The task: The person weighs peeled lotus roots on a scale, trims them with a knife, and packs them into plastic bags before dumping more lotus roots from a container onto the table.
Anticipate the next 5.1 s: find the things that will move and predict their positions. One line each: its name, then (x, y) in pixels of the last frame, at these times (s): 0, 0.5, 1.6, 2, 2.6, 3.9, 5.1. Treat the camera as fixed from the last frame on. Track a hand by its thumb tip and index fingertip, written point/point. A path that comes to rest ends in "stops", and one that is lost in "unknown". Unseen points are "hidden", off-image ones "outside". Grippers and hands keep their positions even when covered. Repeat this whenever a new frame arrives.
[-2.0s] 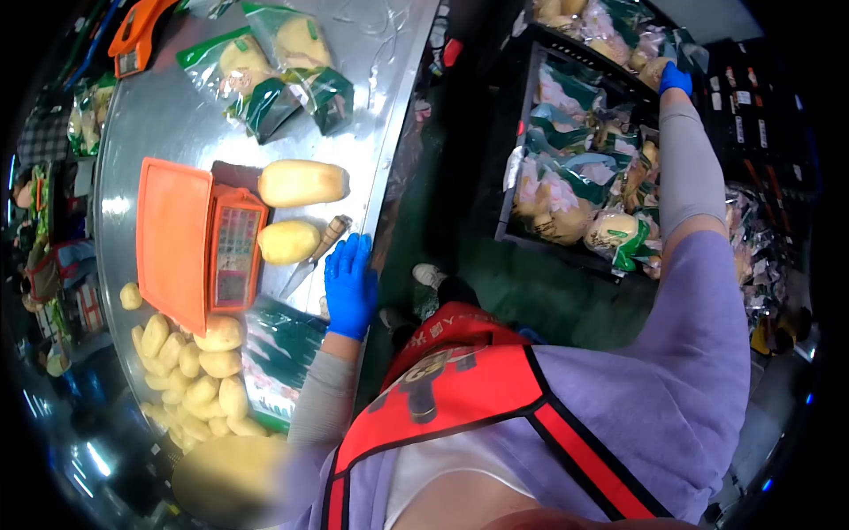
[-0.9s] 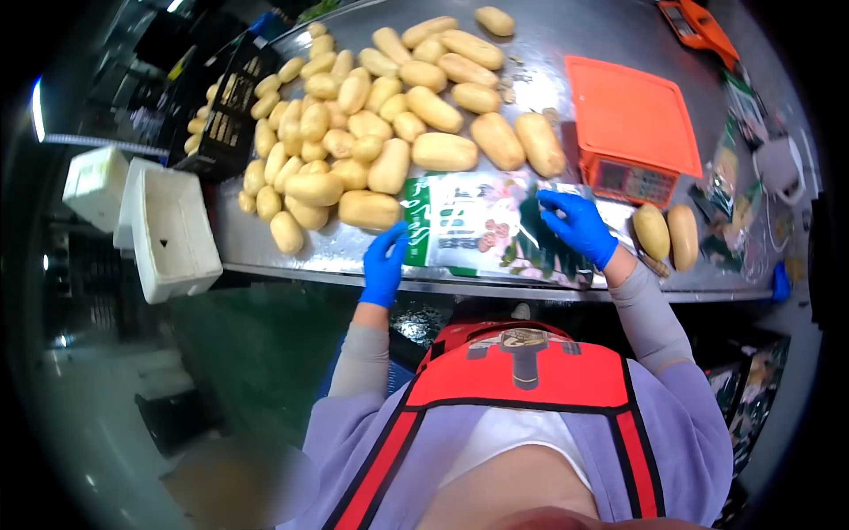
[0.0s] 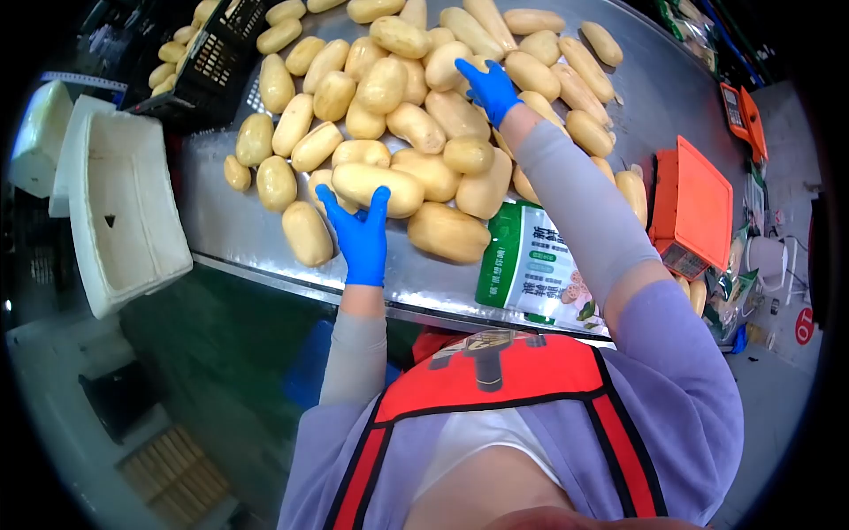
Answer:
large peeled lotus root: (378, 188) (384, 192) (378, 188) (374, 186) (494, 207) (708, 212) (709, 223)
small peeled lotus root: (447, 66) (483, 73) (714, 200) (715, 201) (715, 201) (725, 297) (708, 304)
left hand: (386, 195)/(327, 185) (386, 193)/(327, 173) (297, 237)/(287, 228) (307, 248)/(283, 241) (533, 242)/(489, 196) (720, 222)/(704, 190) (517, 250)/(503, 233)
right hand: (455, 65)/(479, 65) (495, 72)/(496, 68) (684, 160)/(704, 152) (391, 212)/(390, 162) (551, 248)/(545, 202) (717, 298)/(732, 291) (704, 224)/(707, 195)

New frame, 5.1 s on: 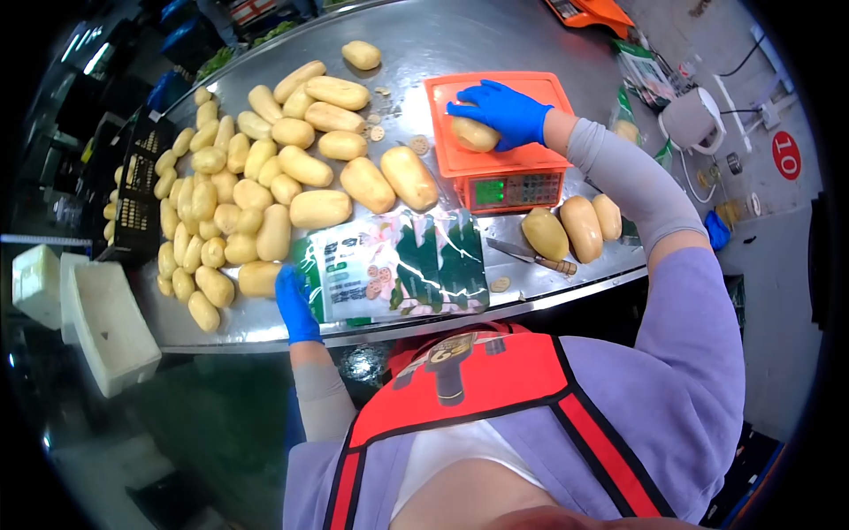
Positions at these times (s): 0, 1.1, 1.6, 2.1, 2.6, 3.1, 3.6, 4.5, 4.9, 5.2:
large peeled lotus root: (474, 131) (372, 284) (375, 265) (375, 265) (375, 265) (375, 265) (375, 265) (359, 248) (360, 218) (392, 198)
orange digital scale: (501, 139) (501, 139) (499, 132) (355, 171) (349, 144) (497, 122) (503, 127) stops
left hand: (286, 272)/(286, 264) (335, 225)/(332, 210) (425, 137)/(437, 137) (391, 159)/(413, 146) (379, 157)/(393, 145) (436, 134)/(432, 145) (277, 198)/(241, 185) (287, 287)/(259, 277) (359, 233)/(298, 210) (344, 195)/(317, 176)
right hand: (490, 136)/(449, 107) (385, 286)/(369, 240) (571, 138)/(559, 131) (427, 236)/(403, 186) (461, 202)/(441, 144) (575, 131)/(563, 116) (579, 122)/(571, 105) (389, 271)/(373, 214) (387, 251)/(384, 179) (421, 212)/(416, 170)

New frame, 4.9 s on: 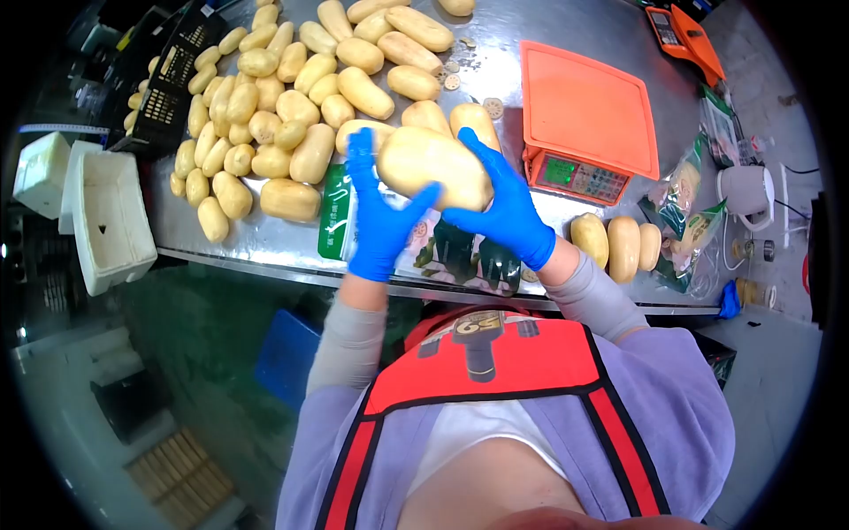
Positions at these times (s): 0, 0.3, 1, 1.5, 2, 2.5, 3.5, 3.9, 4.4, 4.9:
large peeled lotus root: (434, 170) (475, 159) (600, 106) (609, 115) (609, 115) (607, 132) (506, 261) (495, 247) (521, 260) (508, 250)
wooden-handled knife: (572, 260) (572, 260) (572, 260) (572, 260) (572, 260) (572, 260) (567, 264) (587, 272) (569, 277) (560, 268)
left hand: (424, 184)/(362, 139) (417, 138)/(390, 108) (296, 222)/(270, 191) (334, 229)/(322, 207) (388, 230)/(373, 203) (436, 222)/(425, 198) (493, 288)/(512, 234) (508, 297)/(480, 208) (526, 311)/(510, 222) (514, 305)/(493, 214)
right hand: (451, 213)/(469, 136) (502, 186)/(504, 138) (604, 128)/(623, 113) (655, 152)/(665, 142) (638, 167)/(662, 150) (625, 161)/(624, 128) (576, 283)/(591, 274) (589, 295)/(593, 288) (579, 286)/(593, 266) (579, 276)/(594, 252)

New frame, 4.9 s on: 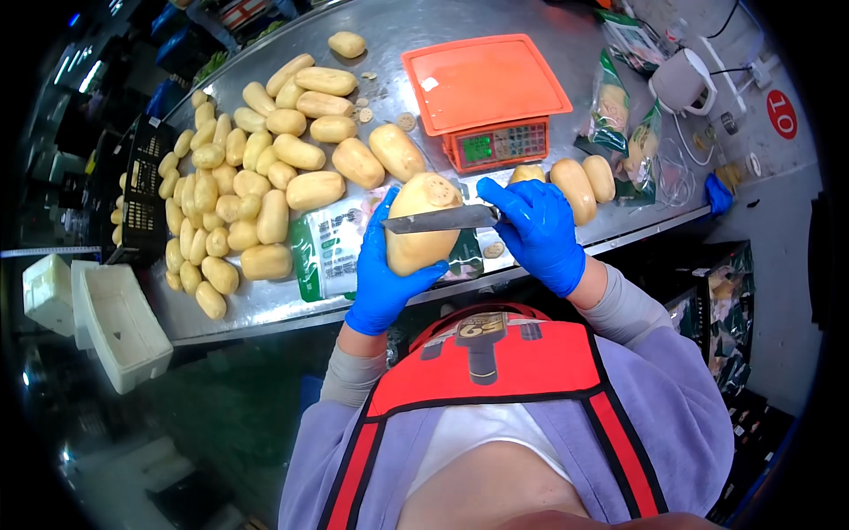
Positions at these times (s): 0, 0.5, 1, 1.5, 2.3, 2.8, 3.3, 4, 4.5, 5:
large peeled lotus root: (423, 224) (410, 235) (398, 231) (409, 230) (365, 236) (366, 234) (364, 234) (373, 235) (379, 236) (393, 224)
wooden-handled knife: (467, 216) (486, 149) (458, 169) (437, 148) (445, 216) (439, 218) (441, 222) (447, 221) (453, 232) (496, 216)
left hand: (444, 267)/(399, 200) (430, 280)/(388, 206) (419, 253)/(382, 208) (385, 245)/(402, 208) (340, 256)/(349, 204) (357, 256)/(339, 210) (359, 255)/(338, 211) unknown
right hand: (497, 218)/(486, 186) (501, 175)/(494, 151) (458, 198)/(454, 194) (432, 188)/(406, 186) (477, 229)/(459, 194) (474, 234)/(457, 202) (472, 238)/(455, 207) (474, 238)/(461, 231) (479, 239)/(477, 240) (518, 237)/(517, 213)

